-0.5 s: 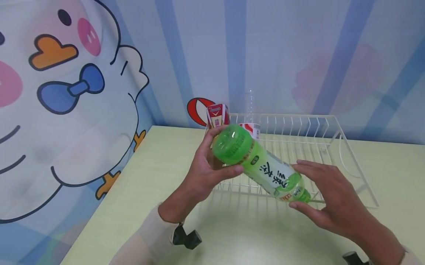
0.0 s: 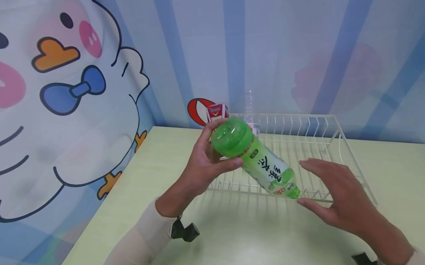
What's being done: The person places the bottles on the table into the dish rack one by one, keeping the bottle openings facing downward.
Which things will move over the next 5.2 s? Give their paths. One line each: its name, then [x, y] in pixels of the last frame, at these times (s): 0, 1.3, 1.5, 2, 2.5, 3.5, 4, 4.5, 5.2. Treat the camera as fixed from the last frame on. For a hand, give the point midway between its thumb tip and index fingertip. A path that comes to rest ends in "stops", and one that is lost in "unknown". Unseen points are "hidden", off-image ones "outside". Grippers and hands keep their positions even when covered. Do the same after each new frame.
green tea plastic bottle: [256, 158] [271, 124] [273, 125] [280, 132] stops
left hand: [234, 137] [263, 103] [269, 104] [277, 110] [280, 107] [276, 106] [275, 101] [269, 110] [224, 153]
right hand: [293, 178] [325, 174] stops

